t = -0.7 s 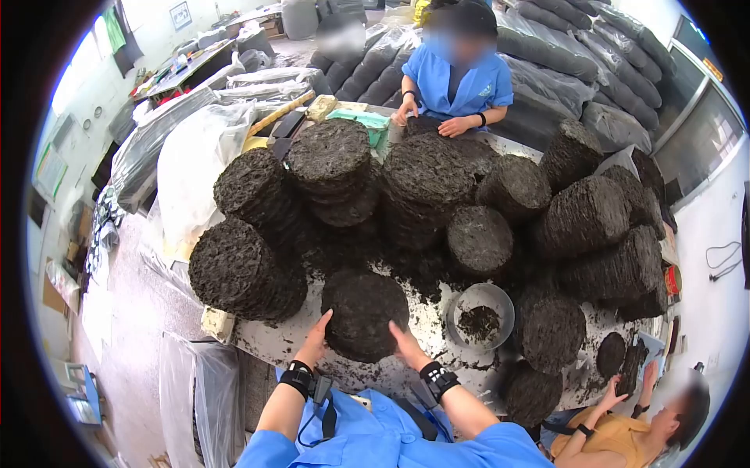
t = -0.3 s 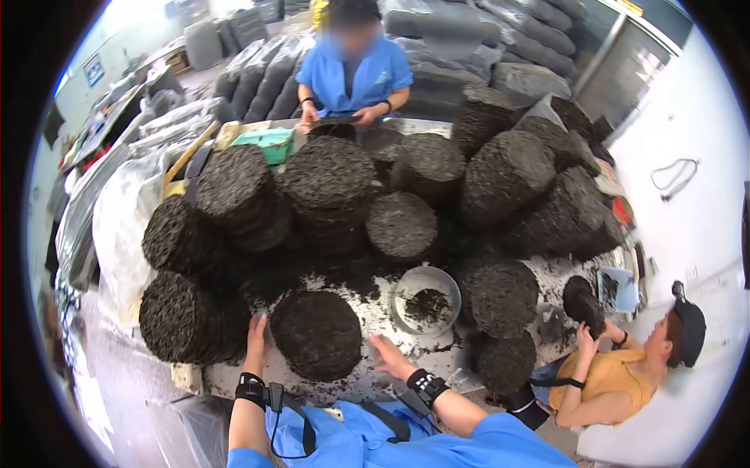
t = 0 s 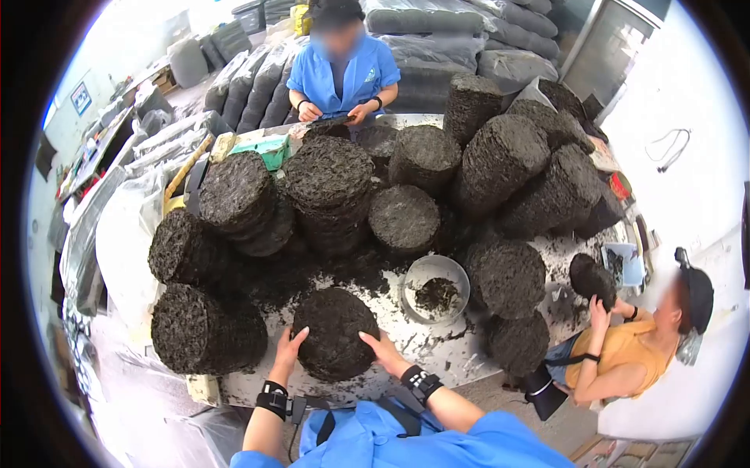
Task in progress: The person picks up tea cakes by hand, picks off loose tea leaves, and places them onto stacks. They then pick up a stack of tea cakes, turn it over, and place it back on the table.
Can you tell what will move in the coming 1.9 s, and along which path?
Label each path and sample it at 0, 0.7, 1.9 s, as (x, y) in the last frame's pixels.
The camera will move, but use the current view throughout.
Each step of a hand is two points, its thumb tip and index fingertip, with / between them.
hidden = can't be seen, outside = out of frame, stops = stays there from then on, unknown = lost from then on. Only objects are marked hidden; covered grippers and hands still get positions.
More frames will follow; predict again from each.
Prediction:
short stack of dark round tea cakes: (335, 333) (337, 330) (144, 321)
left hand: (307, 330)/(297, 322) (305, 348)/(293, 327) (135, 356)/(146, 338)
right hand: (361, 333)/(367, 322) (390, 341)/(374, 328) (361, 283)/(357, 279)

